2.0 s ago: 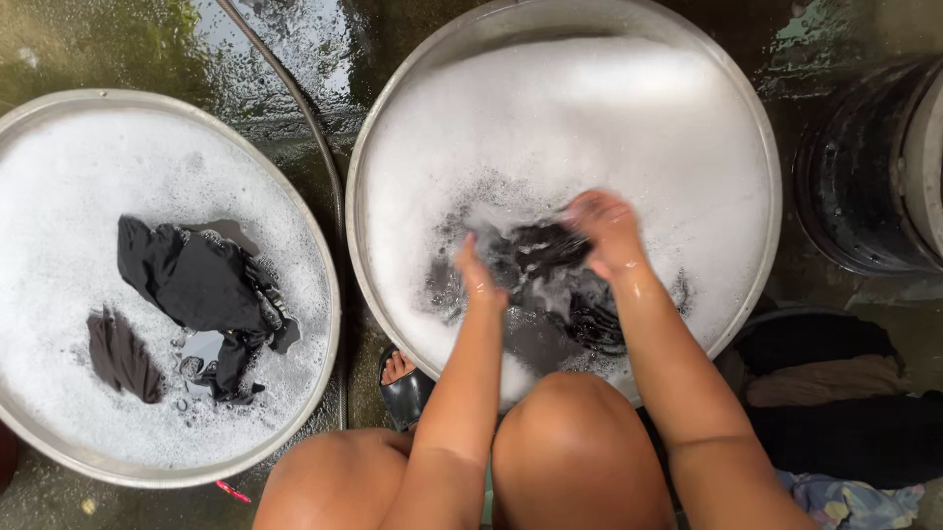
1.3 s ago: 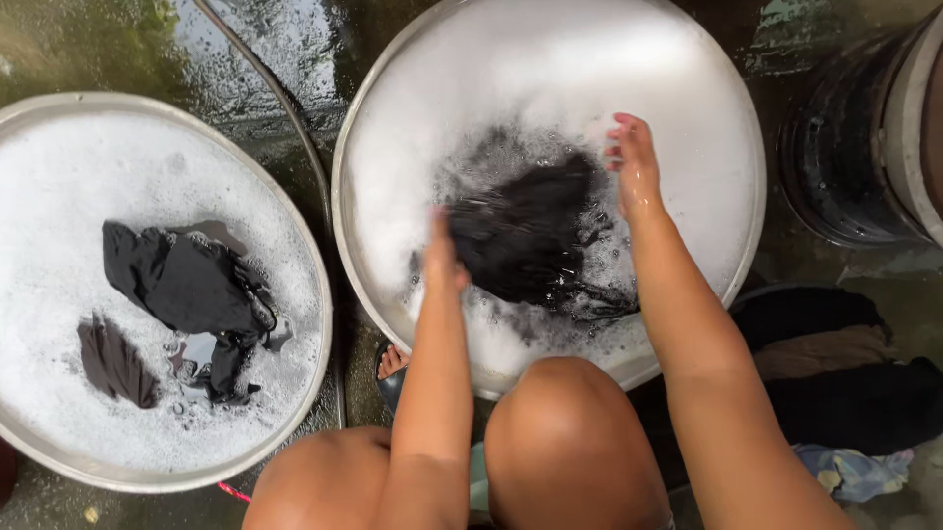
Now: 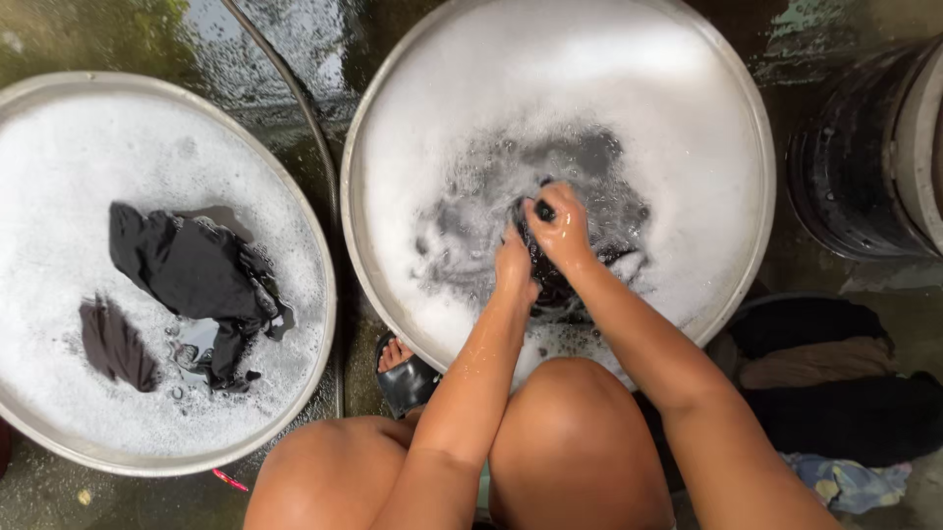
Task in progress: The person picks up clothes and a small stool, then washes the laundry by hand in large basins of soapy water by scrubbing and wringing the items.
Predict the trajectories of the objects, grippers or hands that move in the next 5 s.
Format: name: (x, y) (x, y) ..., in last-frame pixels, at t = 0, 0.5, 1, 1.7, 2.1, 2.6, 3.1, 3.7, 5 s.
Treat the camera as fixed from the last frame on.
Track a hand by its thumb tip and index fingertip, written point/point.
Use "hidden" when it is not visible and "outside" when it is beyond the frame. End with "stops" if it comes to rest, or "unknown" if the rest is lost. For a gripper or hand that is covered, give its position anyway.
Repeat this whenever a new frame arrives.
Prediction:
black garment: (542, 253) (524, 234) (531, 247) (547, 241) (547, 196) (507, 172) (522, 211) (510, 187) (537, 270)
left hand: (508, 221)/(530, 223) (527, 249)/(496, 230) (523, 255)/(493, 252) (517, 219)/(543, 212) (466, 189)/(469, 185) (512, 243)/(530, 243) (538, 287)/(532, 291) (515, 215)/(529, 209) (506, 227)/(496, 233)
right hand: (513, 215)/(526, 221) (547, 243)/(550, 235) (539, 257)/(549, 248) (523, 235)/(539, 207) (632, 140)/(653, 120) (532, 266)/(544, 255) (569, 201)/(585, 198) (519, 250)/(515, 233) (548, 211)/(555, 202)

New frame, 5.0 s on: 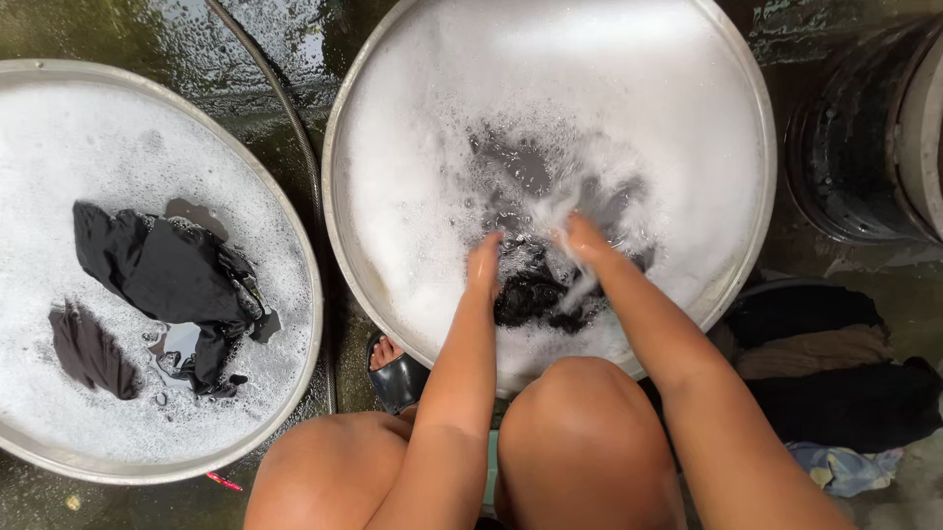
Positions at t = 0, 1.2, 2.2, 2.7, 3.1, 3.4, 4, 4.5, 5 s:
black garment: (530, 280) (501, 254) (538, 285) (595, 276) (856, 524) hidden (494, 221) (537, 247) (791, 369)
left hand: (500, 236)/(489, 243) (501, 259)/(508, 222) (479, 263)/(475, 250) (506, 255)/(505, 249) (722, 268)/(737, 220) unknown
right hand: (543, 220)/(549, 212) (553, 239)/(556, 244) (594, 237)/(598, 229) (698, 267)/(693, 240) outside unknown

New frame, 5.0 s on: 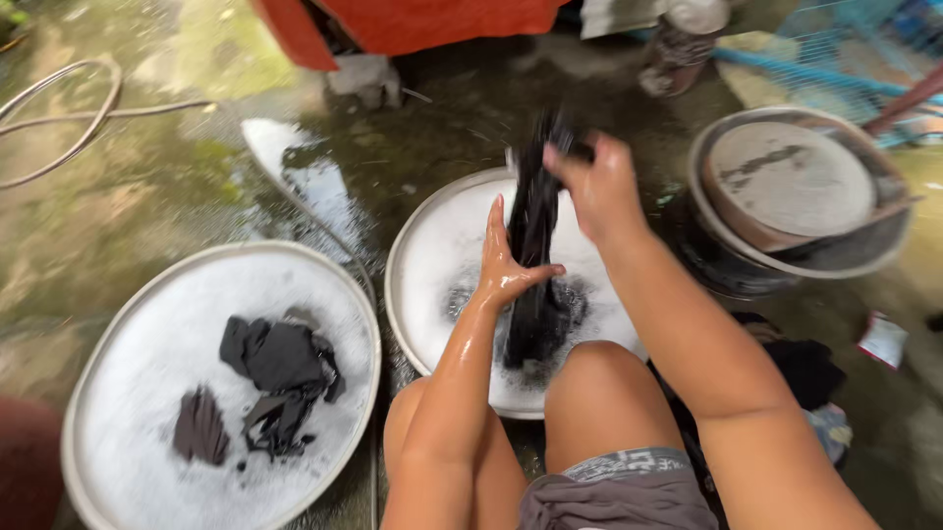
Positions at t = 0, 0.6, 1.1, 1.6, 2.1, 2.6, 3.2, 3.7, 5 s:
black garment: (535, 236) (577, 254) (474, 287) (463, 276) (525, 267) (538, 287) (528, 289) (522, 286) (49, 448)
left hand: (559, 266)/(496, 195) (560, 248)/(559, 234) (389, 259)/(431, 250) (400, 241)/(428, 229) (500, 228)/(510, 234) (563, 277)/(551, 257) (538, 289)/(537, 269) (529, 281)/(528, 261) (304, 276)/(315, 278)
right hand: (547, 155)/(553, 140) (617, 264)/(592, 278) (532, 265)/(508, 260) (528, 260)/(488, 274) (544, 262)/(553, 270) (523, 357)/(520, 356) (478, 341)/(468, 338) (479, 346)/(467, 343) (468, 259)/(460, 272)

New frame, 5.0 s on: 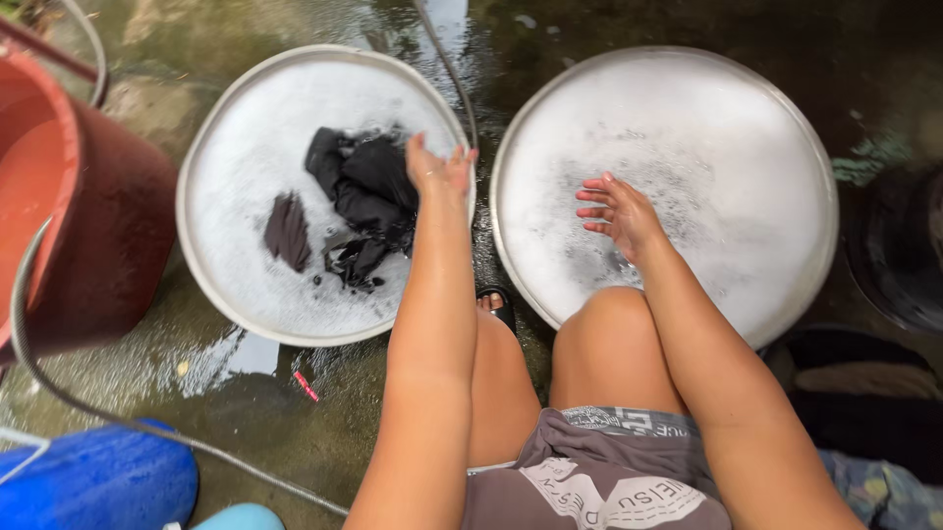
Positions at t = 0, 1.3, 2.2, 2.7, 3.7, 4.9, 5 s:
blue multicolored patterned garment: (881, 492) (864, 434) (485, 198) (486, 197) (516, 195) (543, 179) (556, 190)
left hand: (421, 133)/(428, 139) (638, 328)/(637, 311) (474, 261)/(480, 241) (470, 248)/(462, 239) (443, 197)/(433, 211) (525, 179)/(537, 190) (529, 187)/(538, 206)
right hand: (607, 174)/(586, 186) (778, 386)/(803, 385) (513, 257)/(513, 248) (499, 240)/(502, 238) (583, 191)/(593, 186) (531, 200)/(540, 184) (535, 200)/(543, 187)

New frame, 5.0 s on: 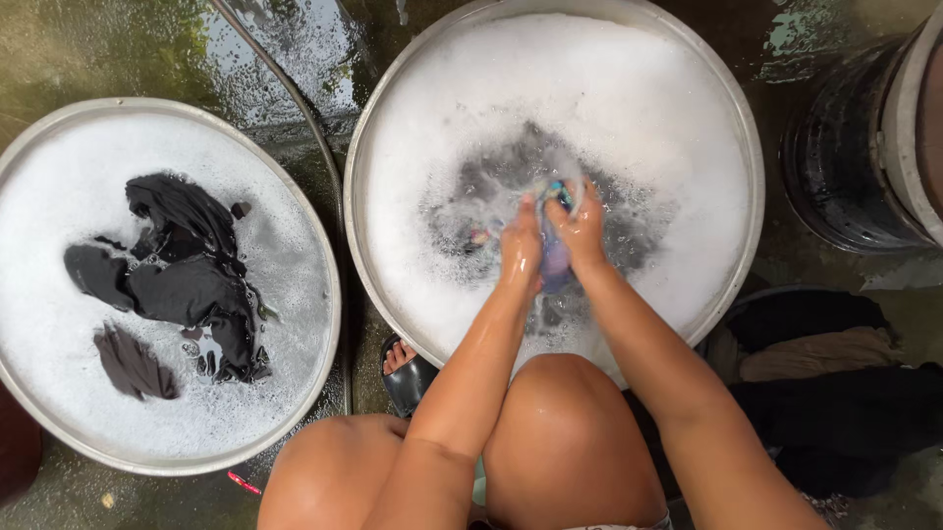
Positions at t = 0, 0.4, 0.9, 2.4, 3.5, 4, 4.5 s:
blue multicolored patterned garment: (551, 240) (552, 244) (501, 277) (559, 246) (534, 209) (553, 222) (512, 215)
left hand: (524, 206)/(542, 221) (477, 219)/(471, 232) (510, 238)/(488, 222) (497, 224)/(517, 229) (541, 240)/(510, 218) (468, 224)/(471, 222) (513, 234)/(521, 209)
right hand: (532, 233)/(540, 213) (617, 183)/(619, 179) (536, 236)/(539, 226) (554, 230)/(566, 220) (543, 228)/(547, 210) (653, 185)/(668, 164) (526, 238)/(541, 227)

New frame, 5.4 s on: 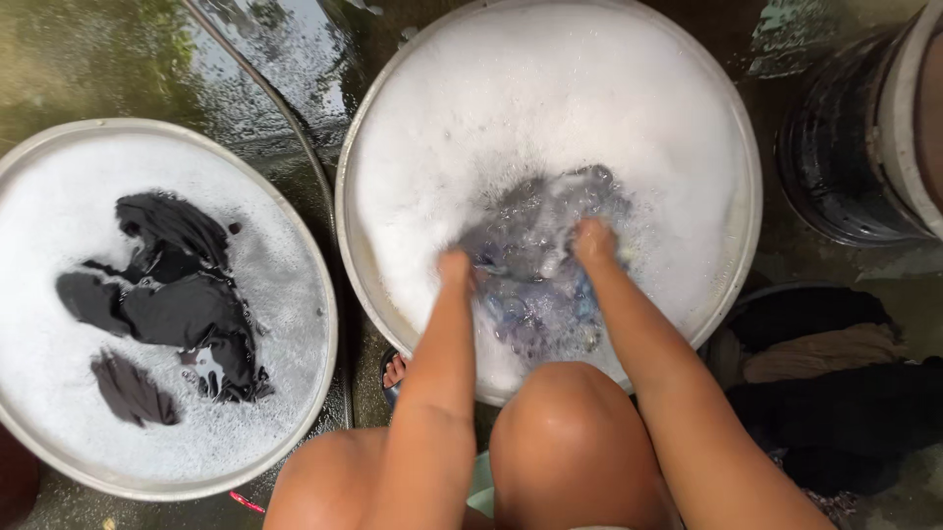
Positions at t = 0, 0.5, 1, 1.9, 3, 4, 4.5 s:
blue multicolored patterned garment: (530, 280) (640, 266) (676, 230) (515, 247) (777, 279) (603, 289) (608, 305)
left hand: (468, 251)/(462, 252) (466, 131)/(486, 123) (480, 146)/(494, 114) (494, 300)/(488, 301) (761, 328)/(801, 246) (541, 227)/(580, 223) (605, 226)/(614, 242)
right hand: (568, 235)/(565, 236) (937, 187)/(895, 154) (924, 192)/(906, 162) (545, 290)/(542, 271) (834, 275)/(738, 251) (707, 256)/(619, 272) (627, 310)/(637, 323)

